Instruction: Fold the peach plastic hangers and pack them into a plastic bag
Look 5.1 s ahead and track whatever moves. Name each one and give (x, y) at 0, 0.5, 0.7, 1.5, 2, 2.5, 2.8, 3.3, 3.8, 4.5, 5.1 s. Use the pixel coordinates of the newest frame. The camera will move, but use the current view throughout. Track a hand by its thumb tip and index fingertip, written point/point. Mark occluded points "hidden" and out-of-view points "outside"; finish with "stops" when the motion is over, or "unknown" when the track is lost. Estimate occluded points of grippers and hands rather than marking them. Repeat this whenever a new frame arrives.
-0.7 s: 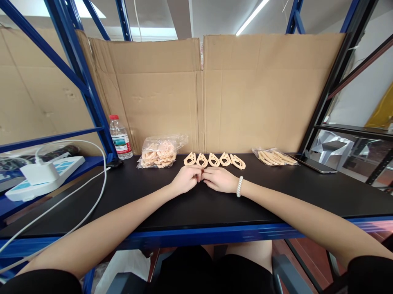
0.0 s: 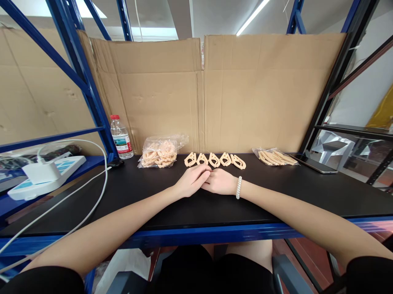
clear plastic bag: (170, 141) (170, 141) (170, 141) (170, 141) (170, 141) (171, 141) (170, 141) (194, 151) (228, 190) (227, 196) (221, 199)
left hand: (210, 172)/(212, 176) (210, 173)/(212, 175) (211, 173)/(213, 175) (211, 176)/(213, 175) (200, 167)/(201, 165) (184, 162)/(183, 155) (184, 160)/(182, 147) (194, 160)/(197, 159) (214, 178)/(218, 179) (220, 202)/(216, 171) (201, 213)/(209, 179)
right hand: (202, 182)/(205, 185) (203, 182)/(206, 185) (203, 182)/(206, 184) (205, 181)/(207, 184) (204, 177)/(207, 179) (229, 154)/(229, 158) (229, 156)/(228, 159) (235, 151)/(233, 154) (227, 157)/(223, 159) (208, 187)/(208, 172) (210, 190)/(207, 175)

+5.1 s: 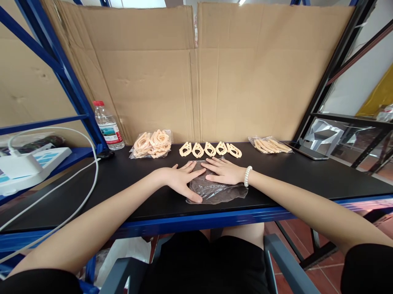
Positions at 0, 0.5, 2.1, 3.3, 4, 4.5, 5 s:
clear plastic bag: (216, 187) (219, 188) (199, 178) (205, 184) (205, 179) (203, 179) (207, 185)
folded peach hanger: (234, 150) (234, 150) hidden (232, 208) (216, 183) (216, 172) (214, 174)
left hand: (196, 201)/(204, 169) (214, 185)/(215, 173) (206, 198)/(214, 194) (203, 214)/(222, 195) (204, 213)/(222, 185) stops
right hand: (205, 179)/(202, 164) (212, 164)/(206, 160) unknown

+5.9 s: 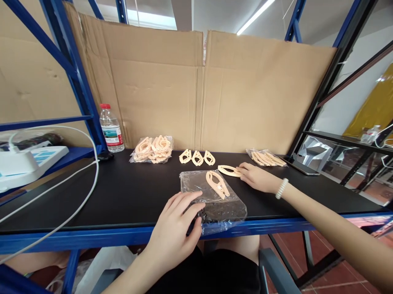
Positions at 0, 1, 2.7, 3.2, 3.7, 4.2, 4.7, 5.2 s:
folded peach hanger: (230, 171) (252, 200) (191, 183) stops
folded peach hanger: (209, 158) (209, 158) (209, 158) (209, 158) (210, 159) (225, 172) (247, 201) (252, 239)
left hand: (196, 216)/(206, 207) (197, 218)/(204, 203) (193, 222)/(206, 197) stops
right hand: (240, 176)/(234, 169) (305, 254)/(275, 226) (222, 149)/(213, 145) (224, 158)/(211, 153) (217, 157)/(206, 156) (239, 177)/(233, 173) (267, 228)/(248, 215) (299, 293)/(270, 270)

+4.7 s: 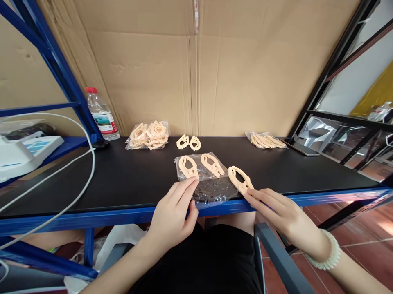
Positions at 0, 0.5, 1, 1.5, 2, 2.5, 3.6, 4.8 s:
folded peach hanger: (241, 181) (243, 216) (210, 169) (210, 164) (207, 163) stops
folded peach hanger: (195, 144) (195, 144) (195, 144) (195, 144) (195, 144) (195, 144) (230, 168) hidden
right hand: (261, 206)/(243, 195) (287, 261)/(260, 243) (223, 189)/(211, 180) (224, 172)/(220, 178) (222, 171)/(217, 174) (205, 140)/(192, 136) (250, 184)/(237, 180) unknown

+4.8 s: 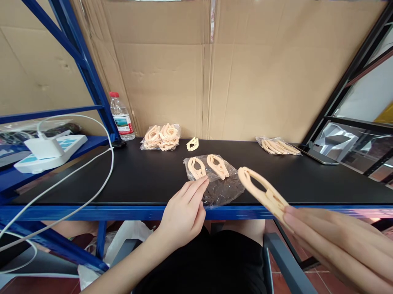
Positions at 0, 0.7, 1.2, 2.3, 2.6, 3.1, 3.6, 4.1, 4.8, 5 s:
folded peach hanger: (193, 145) (193, 145) (193, 145) (196, 146) (215, 153) (240, 188) (222, 190) (215, 163) stops
left hand: (200, 202)/(210, 181) (199, 202)/(210, 175) (199, 203)/(209, 176) (199, 205)/(210, 180) (199, 204)/(211, 178) (200, 203)/(211, 178) (200, 201)/(211, 175) (200, 201)/(209, 175) (200, 202)/(211, 181) (198, 209)/(210, 193)

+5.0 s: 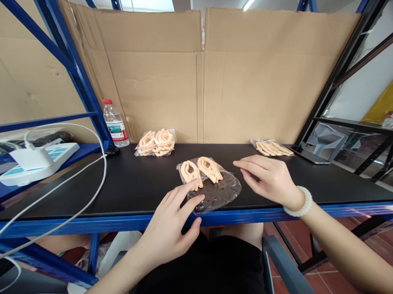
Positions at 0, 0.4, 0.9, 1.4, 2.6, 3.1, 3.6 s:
clear plastic bag: (209, 184) (208, 184) (210, 184) (205, 190) (196, 174) (164, 135) (156, 140)
folded peach hanger: (190, 173) (190, 173) (195, 184) (190, 189) (182, 176) (153, 135) (147, 139)
folded peach hanger: (209, 168) (209, 168) (218, 180) (213, 185) (209, 171) (176, 134) (162, 137)
left hand: (194, 216)/(205, 199) (190, 211)/(196, 203) (185, 197)/(188, 193) (179, 204)/(189, 199) (163, 176)/(171, 178) (145, 116)/(148, 120) (147, 127)/(142, 125)
right hand: (245, 173)/(233, 168) (235, 181)/(236, 184) (239, 183)/(244, 184) (240, 190)/(231, 190) (228, 158)/(221, 164) (180, 117)/(179, 116) (170, 127)/(170, 122)

